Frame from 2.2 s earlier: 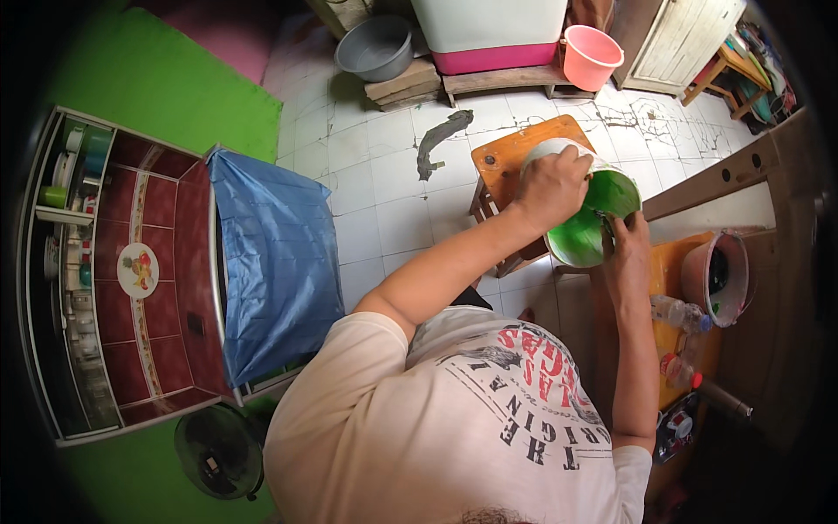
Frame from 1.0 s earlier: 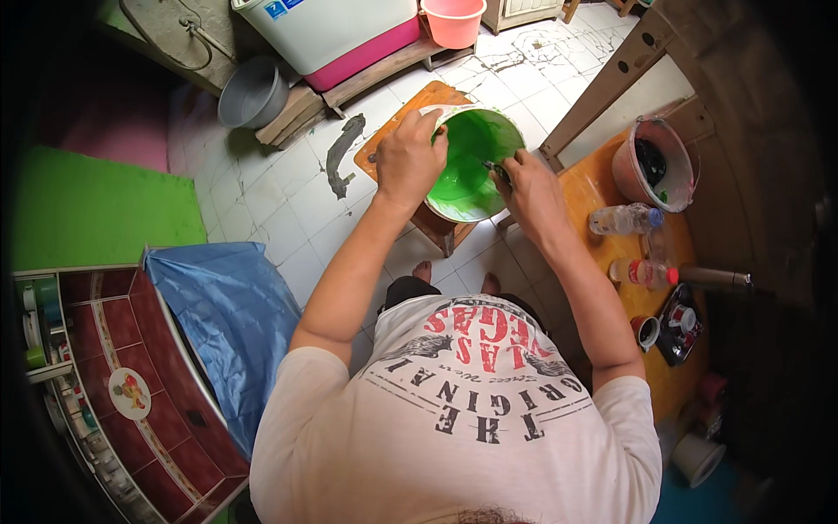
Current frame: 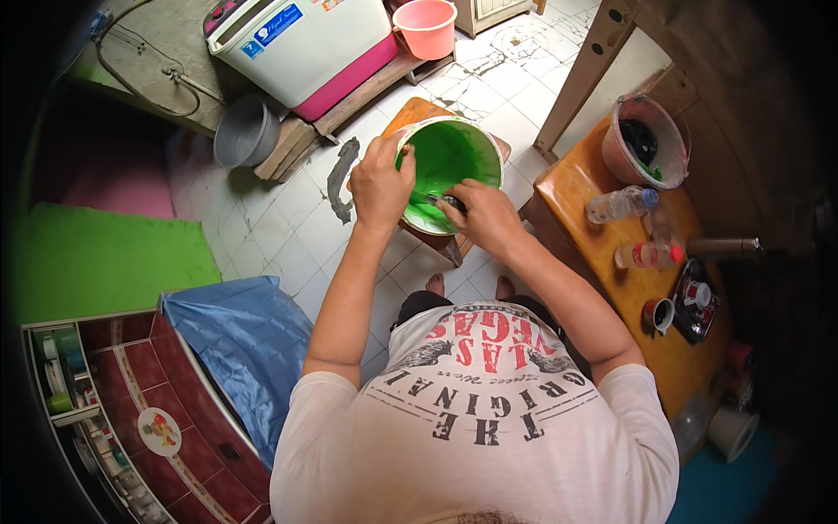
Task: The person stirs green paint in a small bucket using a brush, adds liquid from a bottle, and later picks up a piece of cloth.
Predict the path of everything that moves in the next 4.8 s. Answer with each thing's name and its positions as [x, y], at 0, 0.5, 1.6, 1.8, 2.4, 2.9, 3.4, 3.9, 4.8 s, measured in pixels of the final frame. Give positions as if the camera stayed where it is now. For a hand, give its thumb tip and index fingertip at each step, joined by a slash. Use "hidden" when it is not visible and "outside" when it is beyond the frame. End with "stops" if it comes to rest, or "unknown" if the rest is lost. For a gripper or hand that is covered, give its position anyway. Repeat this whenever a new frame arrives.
white bucket of green paint: [445, 174] [432, 169] [413, 151] stops
wooden stool: [429, 190] [429, 190] [429, 190] [429, 190] [429, 190] [429, 190] [429, 190] [442, 168] [410, 200]
black-handled putty knife: [439, 200] [454, 153] [433, 162] [437, 150] [436, 142] stops
left hand: [409, 150]/[405, 135] [401, 145]/[394, 133] [384, 132]/[376, 131] [386, 127]/[377, 128] [357, 124]/[364, 136] [351, 206]/[360, 216] [379, 220]/[375, 227] [397, 226]/[395, 230] [363, 201]/[385, 201]
right hand: [443, 206]/[453, 202] [458, 162]/[471, 161] [425, 169]/[441, 159] [431, 152]/[447, 141] [447, 121]/[465, 110] [454, 212]/[474, 161] [477, 197]/[510, 154] [503, 145]/[523, 131] [479, 138]/[480, 147]

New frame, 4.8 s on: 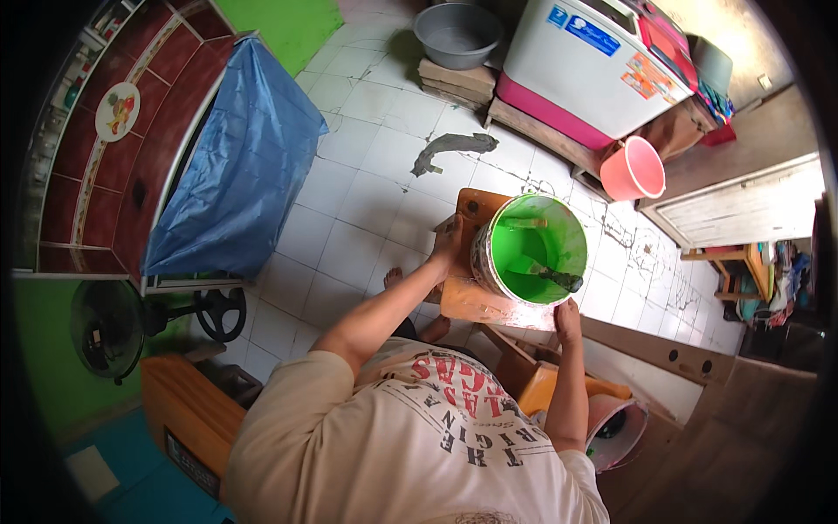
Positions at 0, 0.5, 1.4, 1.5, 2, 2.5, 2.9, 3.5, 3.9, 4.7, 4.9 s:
white bucket of green paint: [530, 250] [474, 160] [353, 4] outside outside outside outside outside stops
wooden stool: [484, 272] [452, 220] [358, 75] [355, 67] [349, 41] [346, 11] [338, 3] outside stops
black-handled putty knife: [550, 274] [550, 274] [550, 274] [550, 274] [550, 274] [550, 274] [550, 274] [550, 274] outside outside outside
paint-covered paintbrush: [524, 223] [524, 223] [524, 223] [524, 223] [524, 223] [524, 223] [524, 223] [524, 223] [446, 103] outside outside
left hand: [458, 215]/[465, 229] [404, 147]/[418, 164] [321, 30]/[332, 47] [325, 31]/[332, 39] [316, 18]/[323, 26] outside/[313, 7] outside/[316, 4] outside outside outside outside
right hand: [558, 289]/[550, 290] [528, 224]/[521, 232] [407, 39]/[407, 55] [401, 30]/[403, 47] [381, 16]/[383, 28] outside/[369, 6] outside/[359, 4] outside outside outside outside

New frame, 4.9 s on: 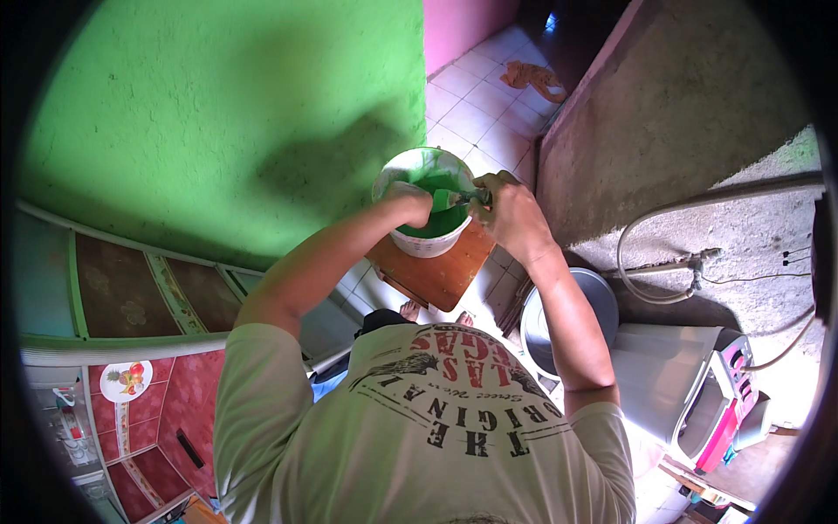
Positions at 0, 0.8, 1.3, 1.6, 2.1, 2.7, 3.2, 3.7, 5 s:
black-handled putty knife: [461, 198] [449, 204] [448, 216] [473, 212] [452, 199] [471, 196] [480, 199] [491, 204] [519, 305]
paint-covered paintbrush: [422, 200] [422, 191] [418, 187] [413, 188] [420, 193] [414, 184] [429, 196] [415, 208] hidden
left hand: [415, 219]/[412, 215] [412, 189]/[401, 191] [412, 190]/[404, 195] [404, 189]/[396, 193] [412, 194]/[400, 195] [409, 192]/[398, 195] [424, 193]/[414, 197] [414, 201]/[407, 197] [449, 227]/[453, 207]
right hand: [478, 213]/[481, 193] [459, 217]/[458, 201] [457, 227]/[458, 211] [488, 224]/[490, 204] [456, 204]/[455, 193] [482, 209]/[479, 195] [498, 219]/[500, 201] [522, 207]/[525, 212] [572, 389]/[558, 382]

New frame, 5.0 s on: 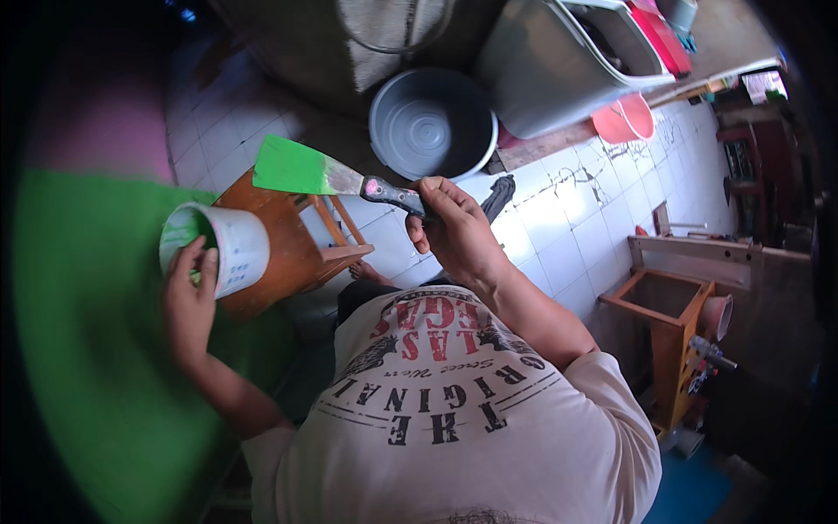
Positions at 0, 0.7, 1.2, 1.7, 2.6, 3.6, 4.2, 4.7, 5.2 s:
black-handled putty knife: [354, 183] [609, 240] [603, 247] [593, 218] [663, 269] [710, 253] [715, 216] [713, 207] [758, 234]
grey plastic basin: [432, 126] [432, 126] [426, 127] [393, 180] [562, 202] [664, 157] [645, 115] [657, 119] [717, 136]
left hand: [210, 256]/[201, 241] [402, 192]/[397, 206] [404, 183]/[398, 182] [350, 254]/[347, 249] [508, 229]/[504, 226] [640, 165]/[635, 161] [633, 127]/[626, 125] [648, 129]/[642, 129] [704, 110]/[697, 108]
right hand: [430, 180]/[414, 193] [629, 266]/[618, 266] [622, 268]/[613, 268] [614, 241]/[604, 243] [669, 296]/[663, 294] [712, 274]/[709, 269] [720, 234]/[717, 230] [718, 226]/[715, 221] [755, 252]/[751, 243]

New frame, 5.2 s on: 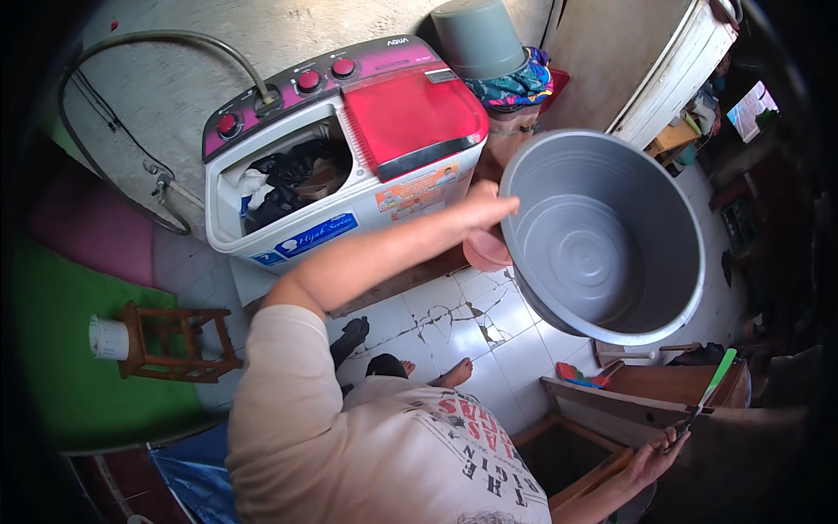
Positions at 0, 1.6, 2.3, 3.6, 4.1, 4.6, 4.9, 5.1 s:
black-handled putty knife: [704, 398] [579, 450] outside outside [626, 523] [626, 522] [627, 521] [633, 519]
grey plastic basin: [601, 237] [396, 91] stops
left hand: [515, 206]/[512, 207] [217, 50]/[219, 53] [518, 492]/[518, 487] [534, 498]/[531, 497] [508, 502]/[503, 502] stops
right hand: [685, 436]/[684, 417] [568, 492]/[562, 484] outside outside outside outside outside outside

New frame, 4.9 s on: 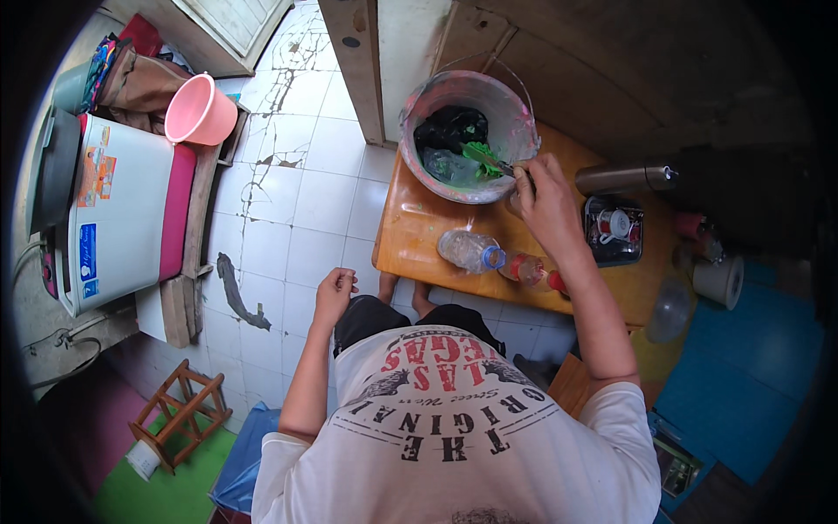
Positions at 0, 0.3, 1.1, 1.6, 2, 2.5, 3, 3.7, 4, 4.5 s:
black-handled putty knife: [496, 162] [506, 152] [480, 185] [459, 183] hidden hidden hidden hidden hidden hidden
left hand: [350, 272]/[354, 276] [350, 277]/[354, 280] [349, 286]/[351, 289] [349, 298]/[350, 298] [347, 334]/[347, 333] [321, 342]/[322, 342] [314, 391]/[319, 389] [315, 417]/[321, 415] [294, 426]/[301, 426] [273, 404]/[271, 408]
right hand: [521, 173]/[523, 172] [533, 162]/[536, 160] [498, 182]/[503, 180] [458, 193]/[459, 174] [459, 179]/[459, 153] [459, 116]/[466, 92] [269, 268]/[262, 262] [260, 297]/[262, 290] [233, 312]/[235, 305] [256, 320]/[257, 317]

